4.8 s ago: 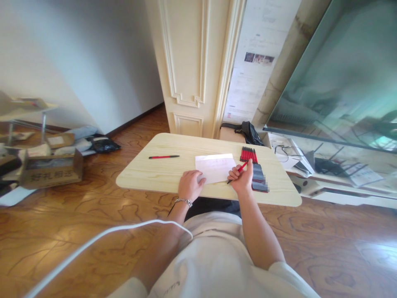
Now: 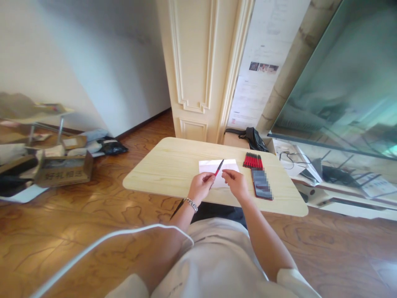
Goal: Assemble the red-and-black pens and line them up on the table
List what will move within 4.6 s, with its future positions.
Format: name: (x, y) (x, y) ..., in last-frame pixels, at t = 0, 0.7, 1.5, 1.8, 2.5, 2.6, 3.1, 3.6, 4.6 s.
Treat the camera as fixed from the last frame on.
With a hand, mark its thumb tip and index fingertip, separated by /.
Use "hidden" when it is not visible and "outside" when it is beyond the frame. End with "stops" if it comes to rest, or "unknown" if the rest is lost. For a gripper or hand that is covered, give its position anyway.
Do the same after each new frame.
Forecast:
red-and-black pen: (215, 175) (222, 178) (224, 180) (224, 180) (224, 180) (224, 181) (221, 179) (223, 183) (221, 189)
left hand: (215, 176)/(215, 177) (209, 185)/(211, 184) (214, 184)/(217, 184) (215, 184)/(217, 185) (215, 184)/(217, 185) (215, 184)/(217, 185) (219, 180)/(220, 180) (226, 183)/(225, 185) (224, 184)/(225, 189)

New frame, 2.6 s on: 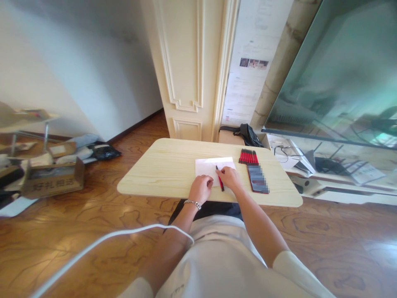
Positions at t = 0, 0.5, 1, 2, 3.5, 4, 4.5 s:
red-and-black pen: (220, 179) (217, 178) (219, 181) (217, 187) (217, 187) (211, 202) (210, 199)
black pen grip tip: hidden hidden hidden hidden hidden (216, 168) (211, 177)
left hand: (212, 183)/(214, 183) (215, 178)/(216, 178) (222, 181)/(221, 182) (220, 182)/(222, 187) (220, 186)/(221, 184) (214, 192)/(216, 191) (212, 188)/(213, 187)
right hand: (218, 172)/(221, 176) (217, 171)/(216, 177) (221, 166)/(219, 171) (219, 170)/(216, 173) (218, 174)/(216, 173) (214, 167)/(216, 165) (211, 170)/(212, 175)

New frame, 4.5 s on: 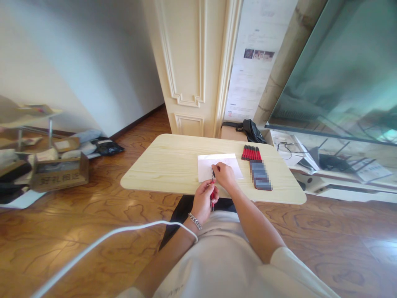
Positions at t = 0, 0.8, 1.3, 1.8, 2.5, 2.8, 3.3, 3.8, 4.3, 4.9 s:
red-and-black pen: (213, 195) (215, 197) (216, 196) (216, 199) (220, 196) (222, 197) (221, 198) (220, 190) (231, 176) (231, 171)
thin pen ink refill: (213, 181) (216, 179) (217, 181) (221, 168) (223, 171) stops
left hand: (215, 184)/(216, 182) (218, 185)/(219, 184) (219, 185)/(220, 184) (220, 187)/(221, 184) (223, 183)/(219, 178) (226, 186)/(220, 178) (223, 185)/(223, 181) (219, 180)/(218, 177) (222, 182)/(221, 179) (221, 183)/(221, 182)
right hand: (214, 166)/(215, 171) (220, 171)/(222, 173) (219, 177)/(217, 180) (221, 168)/(223, 171) (224, 181)/(218, 185) (226, 184)/(218, 186) (227, 167)/(227, 170) (230, 172)/(228, 175) (230, 177)/(232, 177) (231, 169)/(232, 170)

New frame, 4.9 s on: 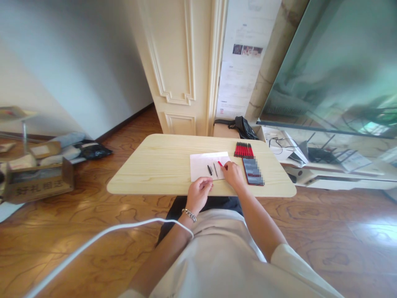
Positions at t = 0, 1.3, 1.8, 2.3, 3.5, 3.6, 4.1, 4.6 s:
red-and-black pen: (223, 169) (223, 168) (224, 165) (203, 169) (209, 173) (209, 173) (211, 174) (212, 176)
left hand: (213, 183)/(213, 181) (212, 187)/(214, 186) (212, 183)/(213, 181) (206, 171)/(208, 169) (211, 176)/(213, 174) (212, 176)/(213, 174) (213, 177)/(215, 175) (214, 177)/(216, 175)
right hand: (223, 167)/(224, 169) (223, 168)/(225, 170) (225, 166)/(225, 167) (223, 169)/(220, 168) (222, 168)/(221, 168) (222, 167)/(221, 166) (217, 167)/(215, 164) (217, 170)/(215, 169)

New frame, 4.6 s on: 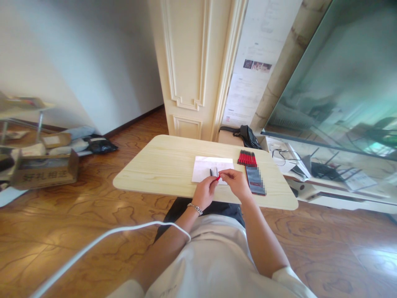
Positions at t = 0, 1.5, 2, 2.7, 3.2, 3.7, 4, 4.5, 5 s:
thin pen ink refill: (217, 172) (224, 163) (220, 165) (219, 167) (219, 167) (217, 165) (218, 165) (220, 167) (220, 167)
right hand: (222, 175)/(219, 174) (230, 156)/(229, 155) (220, 165)/(219, 164) (219, 167)/(219, 169) (219, 169)/(218, 171) (217, 170)/(218, 171) (219, 169)/(219, 170) (229, 156)/(227, 155) (228, 157)/(226, 156)

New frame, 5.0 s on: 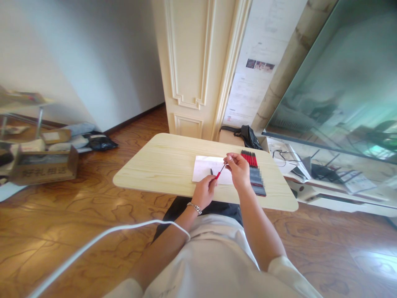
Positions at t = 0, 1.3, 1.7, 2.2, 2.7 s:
black pen grip tip: (212, 171) (212, 171) (219, 165) (230, 156) (229, 158)
right hand: (229, 157)/(228, 156) (222, 169)/(221, 165) (212, 173)/(214, 174) (235, 153)/(235, 148) (233, 155)/(234, 149)

